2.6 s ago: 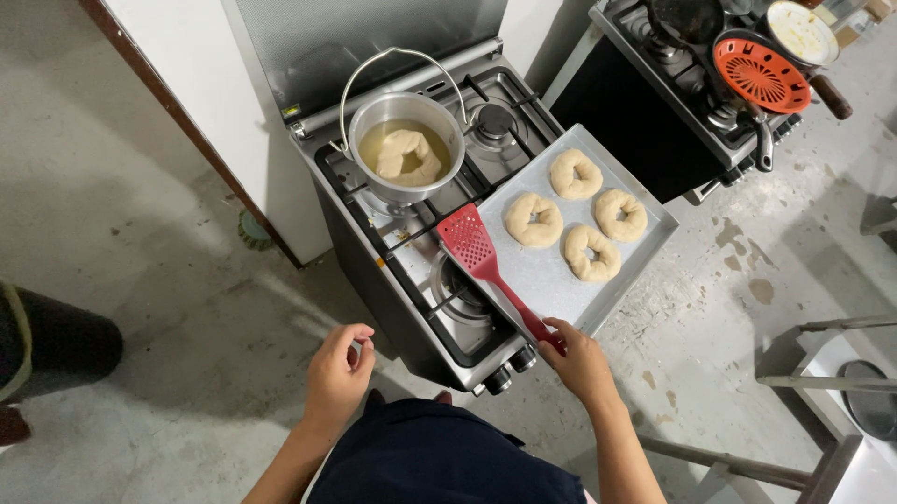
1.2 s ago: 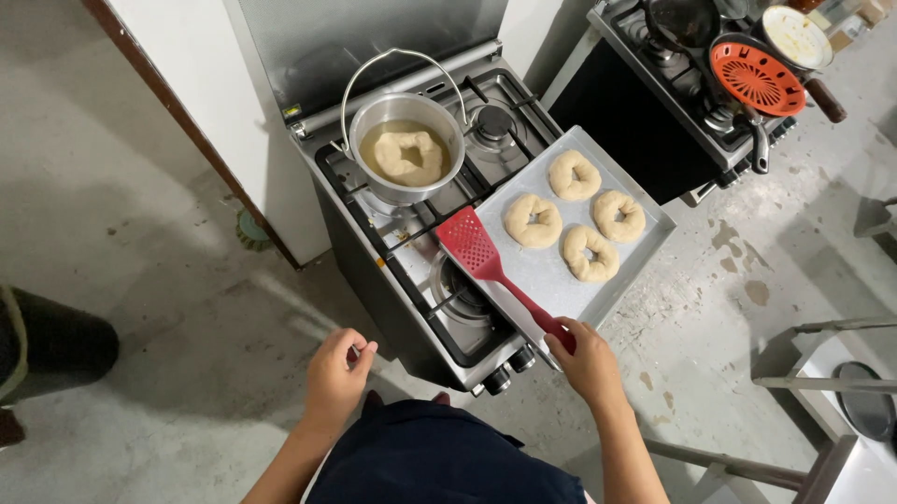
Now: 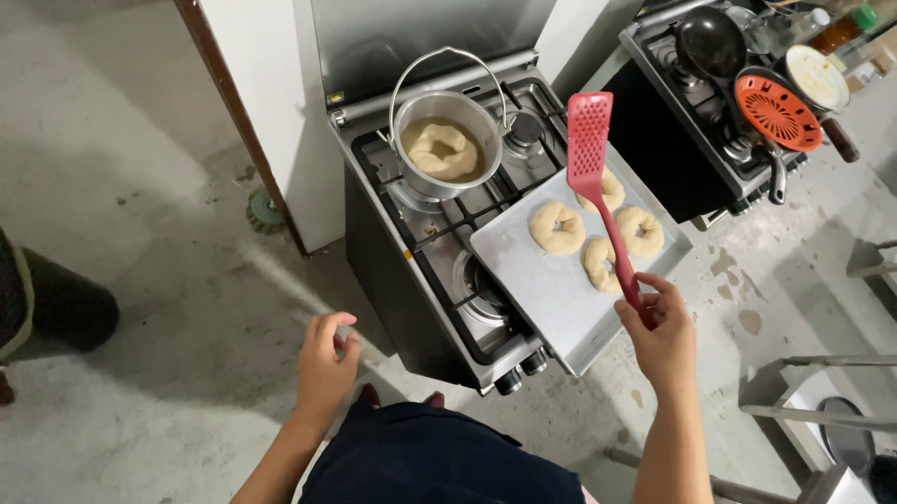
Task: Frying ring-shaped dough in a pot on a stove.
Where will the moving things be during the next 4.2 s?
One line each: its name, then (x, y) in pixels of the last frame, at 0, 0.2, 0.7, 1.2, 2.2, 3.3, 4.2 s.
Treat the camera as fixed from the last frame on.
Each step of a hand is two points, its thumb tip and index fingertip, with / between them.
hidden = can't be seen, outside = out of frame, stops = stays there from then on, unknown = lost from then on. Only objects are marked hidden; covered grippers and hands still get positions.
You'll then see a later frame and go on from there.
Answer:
red slotted spatula: (597, 200) (592, 194) (547, 128) (525, 128) (509, 142) (491, 159) (515, 142)
left hand: (355, 336)/(353, 320) (353, 332)/(351, 316) (341, 332)/(338, 316) (321, 333)/(317, 320) (329, 323)/(322, 309) (341, 320)/(337, 308) (355, 315)/(351, 303)
right hand: (620, 304)/(639, 277) (639, 287)/(659, 256) (627, 137)/(623, 136) (562, 102)/(566, 100) (571, 121)/(560, 121) (561, 173)/(550, 154) (595, 163)/(575, 148)

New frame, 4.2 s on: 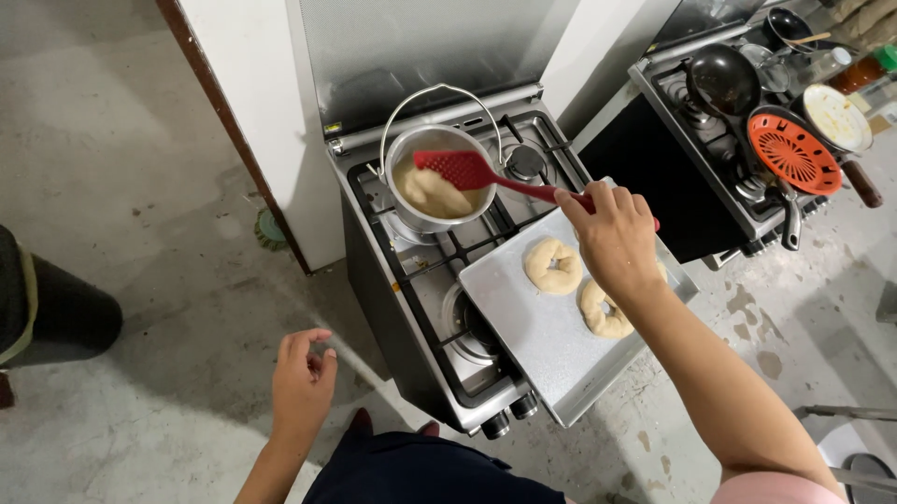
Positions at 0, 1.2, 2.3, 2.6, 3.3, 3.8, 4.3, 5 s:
red slotted spatula: (502, 182) (502, 169) (534, 315) (515, 317) (501, 310) stops
left hand: (332, 350)/(329, 337) (317, 362)/(314, 346) (331, 346)/(329, 330) (335, 348)/(333, 332) (327, 366)/(325, 350) (402, 390)/(397, 373) (472, 414)/(466, 398) (498, 397)/(494, 383)
right hand: (582, 208)/(562, 191) (579, 189)/(557, 178) (587, 395)/(594, 371) (563, 392)/(572, 370) (565, 375)/(572, 357) (621, 339)/(619, 327) (627, 344)/(620, 334) (622, 365)/(612, 355)

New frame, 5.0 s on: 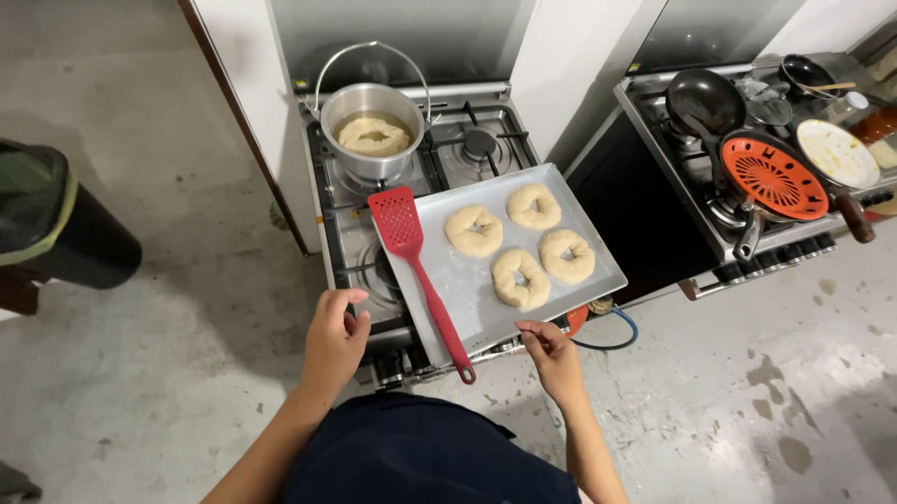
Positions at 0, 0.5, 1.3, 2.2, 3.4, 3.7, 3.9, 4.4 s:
left hand: (366, 314)/(363, 298) (344, 323)/(340, 305) (361, 328)/(357, 310) (363, 333)/(359, 317) (370, 335)/(366, 317) (372, 334)/(370, 316) (375, 333)/(372, 317) (369, 335)/(365, 319)
right hand: (525, 335)/(519, 325) (491, 326)/(484, 319) (502, 335)/(494, 328) (492, 340)/(485, 332) (495, 341)/(484, 333) (489, 335)/(480, 327) (476, 334)/(467, 326) (468, 337)/(460, 330)

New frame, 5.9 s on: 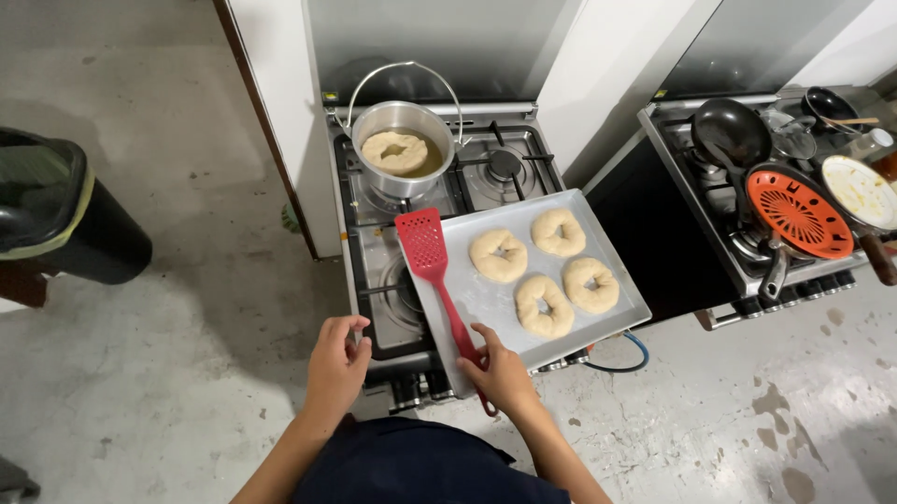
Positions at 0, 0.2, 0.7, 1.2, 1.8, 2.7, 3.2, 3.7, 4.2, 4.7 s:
red slotted spatula: (442, 290) (439, 287) (473, 184) (430, 135) (414, 129) (422, 121) (405, 151) (432, 111) (427, 131) (431, 131)
left hand: (367, 340)/(364, 323) (347, 333)/(343, 315) (290, 311)/(289, 298) (242, 316)/(243, 304) (244, 307)/(245, 295) (252, 307)/(251, 294) (257, 307)/(256, 295) stops
right hand: (461, 362)/(473, 324) (464, 363)/(476, 332) (511, 275)/(522, 246) (476, 205)/(475, 172) (464, 204)/(461, 171) (479, 183)/(471, 157) (475, 187)/(457, 170) (488, 166)/(478, 142) (471, 180)/(471, 169) (479, 148)/(480, 149)

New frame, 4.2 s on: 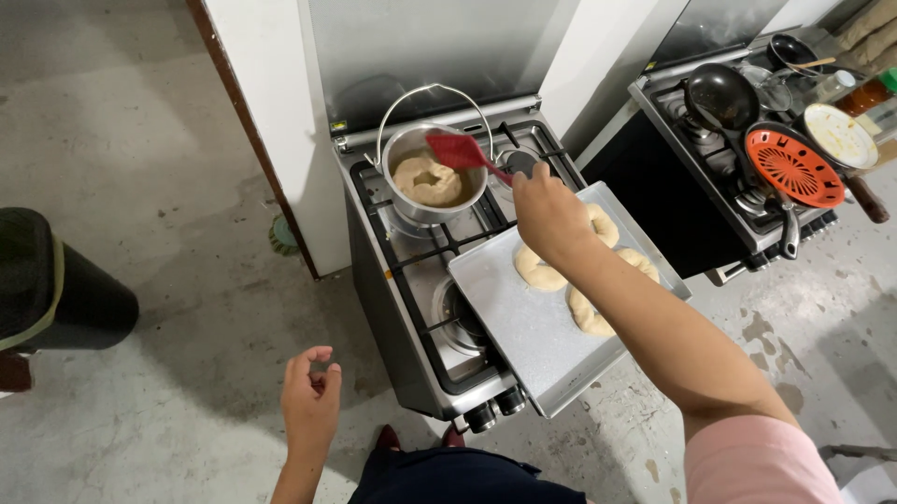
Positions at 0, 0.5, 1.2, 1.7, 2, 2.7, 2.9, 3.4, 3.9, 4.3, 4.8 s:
red slotted spatula: (489, 165) (487, 162) (488, 163) (475, 178) (479, 182) (477, 185) (478, 183) (486, 187) (491, 174) (487, 144) (485, 172)
left hand: (335, 366)/(329, 353) (337, 366)/(331, 352) (322, 366)/(315, 352) (335, 353)/(329, 345) (345, 348)/(340, 339) (346, 353)/(339, 341) (348, 353)/(342, 342) (352, 354)/(345, 341) (351, 360)/(346, 349) (348, 364)/(342, 351) (342, 360)/(336, 349)
right hand: (532, 204)/(529, 193) (533, 169)/(532, 170) (546, 142)/(539, 129) (535, 173)/(533, 164) (537, 176)/(538, 170) (538, 180)/(537, 173) (544, 180)/(545, 176) (552, 194)/(550, 185) (534, 183)/(542, 172) (535, 137)/(549, 128) (538, 151)/(536, 139)

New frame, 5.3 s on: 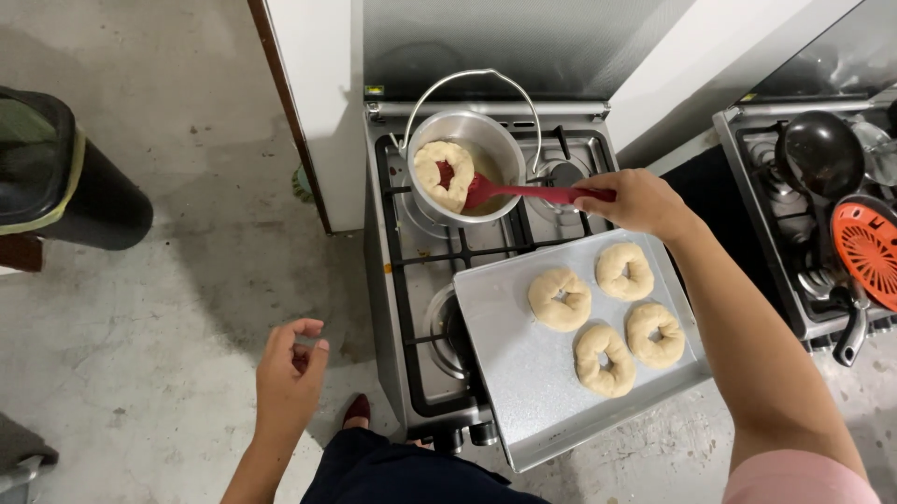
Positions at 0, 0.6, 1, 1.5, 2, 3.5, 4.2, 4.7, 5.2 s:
red slotted spatula: (506, 190) (520, 187) (515, 195) (521, 192) (541, 213) (586, 310) (520, 399) (540, 388) (543, 388)
ring-shaped dough: (443, 174) (453, 163) (452, 168) (462, 159) (483, 177) (504, 316) stops
left hand: (323, 343)/(320, 329) (333, 335)/(331, 321) (331, 337)/(327, 321) (331, 340)/(328, 325) (327, 348)/(323, 331) (424, 342)/(428, 326) (451, 328)/(457, 313) (494, 350)/(503, 335) (537, 283)/(538, 266)
right hand: (577, 207)/(575, 194) (592, 216)/(592, 196) (585, 223)/(588, 207) (595, 229)/(596, 216) (638, 261)/(634, 247) (671, 363)/(674, 344) (580, 480)/(590, 451) (614, 436)/(617, 412) (582, 303)/(588, 281)

